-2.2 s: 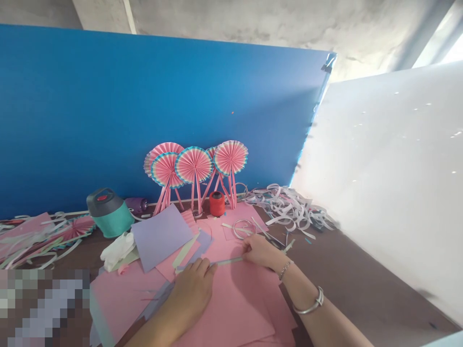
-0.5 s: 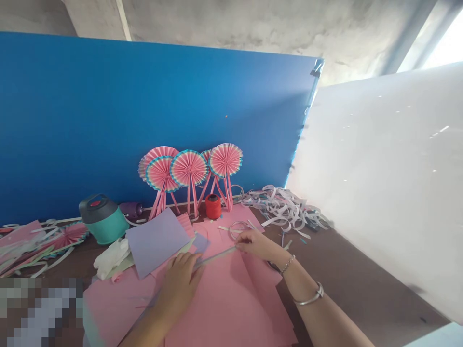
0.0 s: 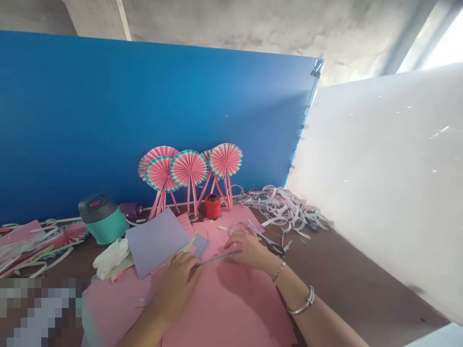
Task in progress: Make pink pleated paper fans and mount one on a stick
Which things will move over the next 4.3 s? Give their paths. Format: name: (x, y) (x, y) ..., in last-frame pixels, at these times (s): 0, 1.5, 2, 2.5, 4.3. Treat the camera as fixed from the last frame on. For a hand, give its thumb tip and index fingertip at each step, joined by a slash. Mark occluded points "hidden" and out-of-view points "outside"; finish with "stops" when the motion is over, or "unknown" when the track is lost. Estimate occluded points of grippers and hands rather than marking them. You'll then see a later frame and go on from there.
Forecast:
pink paper sheet with striped edge: (214, 307) (213, 302) (205, 252) (221, 272) (226, 282)
white double-sided tape roll: (239, 230) (239, 230) (239, 230) (239, 230) (237, 214)
left hand: (201, 265)/(202, 272) (195, 261)/(198, 266) (183, 245)/(183, 249) (189, 250)/(194, 243) (216, 315)/(223, 309)
right hand: (224, 259)/(225, 251) (237, 231)/(232, 219) (229, 239)/(225, 231) (234, 245)/(220, 239) (241, 221)/(240, 222)

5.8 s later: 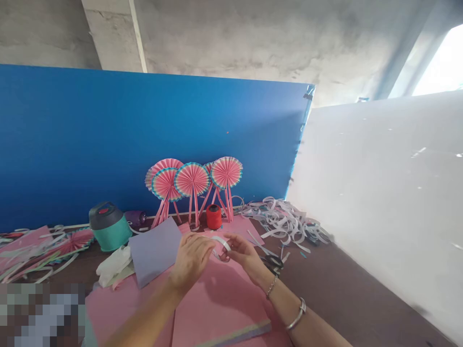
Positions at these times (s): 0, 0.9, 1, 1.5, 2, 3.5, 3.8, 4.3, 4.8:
white double-sided tape roll: (220, 249) (213, 264) (213, 263) (226, 240) (223, 247) (221, 252) (223, 259) stops
left hand: (210, 245)/(215, 246) (210, 244)/(214, 247) (210, 245)/(214, 249) (188, 233)/(190, 240) (208, 253)/(219, 249) (206, 242)/(211, 242) (211, 247)/(215, 251) (214, 249)/(215, 256) (209, 247)/(210, 256)
right hand: (225, 251)/(223, 236) (224, 254)/(218, 242) (223, 256)/(218, 241) (238, 238)/(235, 228) (234, 241)/(231, 232) (231, 245)/(228, 247) stops

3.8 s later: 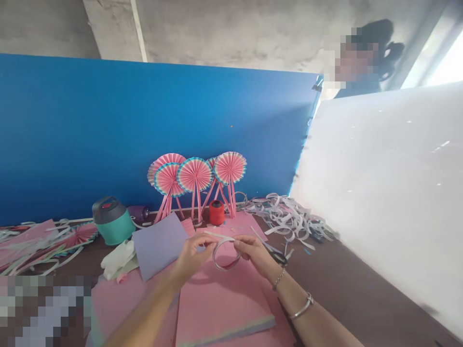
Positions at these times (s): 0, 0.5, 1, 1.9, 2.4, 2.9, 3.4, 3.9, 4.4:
white double-sided tape roll: (226, 254) (228, 256) (228, 256) (233, 241) (233, 236) (228, 235) (223, 236) (207, 240) (207, 242)
left hand: (214, 243)/(218, 246) (218, 245)/(219, 252) (213, 243)/(213, 251) (211, 290)/(216, 297) (208, 243)/(213, 227) (215, 245)/(219, 242) (209, 239)/(208, 244) (195, 229)/(195, 234) (194, 233)/(194, 237)
right hand: (234, 242)/(230, 244) (233, 242)/(229, 244) (233, 241)/(230, 245) (242, 231)/(237, 234) (242, 230)/(238, 233) (238, 235)/(237, 238) (237, 236)/(233, 242) (223, 282)/(221, 283) (246, 234)/(245, 245)

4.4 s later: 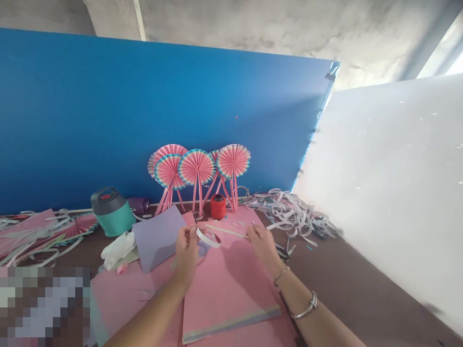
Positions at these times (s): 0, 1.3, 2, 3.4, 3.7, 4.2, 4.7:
white double-sided tape roll: (208, 236) (252, 236) (253, 237) (263, 226) (271, 227) (284, 229) (284, 229)
white tape strip: hidden (215, 240) (220, 250) (196, 271) (205, 270) (217, 237) (219, 252)
left hand: (196, 226)/(195, 231) (189, 237)/(187, 240) (188, 253)/(187, 259) (171, 244)/(173, 244) (182, 239)/(182, 242) (179, 232)/(180, 237) (185, 254)/(182, 251)
right hand: (248, 229)/(247, 240) (246, 237)/(249, 245) (258, 245)/(249, 246) (273, 221)/(268, 228) (262, 225)/(261, 211) (250, 236)/(251, 247) (251, 246)/(244, 235)

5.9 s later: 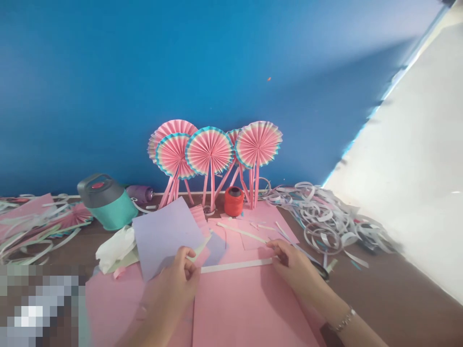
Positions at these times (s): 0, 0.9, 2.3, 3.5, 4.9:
left hand: (191, 269)/(193, 260) (191, 271)/(193, 261) (190, 269)/(194, 263) (191, 270)/(194, 264) (182, 267)/(191, 258)
right hand: (277, 261)/(266, 249) (276, 261)/(266, 250) (280, 264)/(265, 250) (281, 264)/(268, 244) (294, 258)/(279, 245)

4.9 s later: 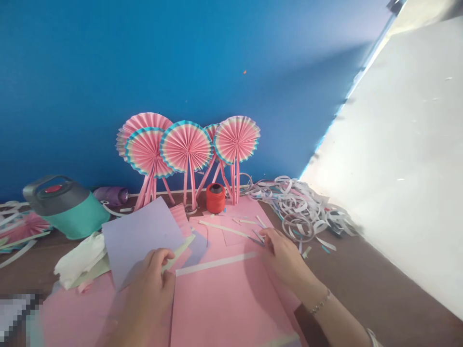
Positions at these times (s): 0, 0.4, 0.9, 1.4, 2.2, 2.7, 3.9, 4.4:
pink paper sheet with striped edge: (226, 304) (226, 304) (226, 304) (226, 304) (220, 281) (222, 309) (231, 319) (228, 320)
white tape strip: (217, 262) (218, 263) (218, 263) (218, 263) (215, 238) (215, 254) (222, 258) (222, 274)
left hand: (160, 270)/(170, 260) (212, 301)/(221, 272) (213, 304)/(214, 270) (209, 303)/(188, 257) (186, 261)/(183, 264) (180, 255)/(180, 263) (193, 266)/(188, 269) (162, 258)/(165, 239)
right hand: (272, 248)/(259, 237) (241, 277)/(223, 261) (244, 271)/(231, 264) (262, 251)/(252, 249) (251, 244)/(249, 249) (250, 252)/(253, 258) (218, 264)/(209, 263) (231, 252)/(224, 256)

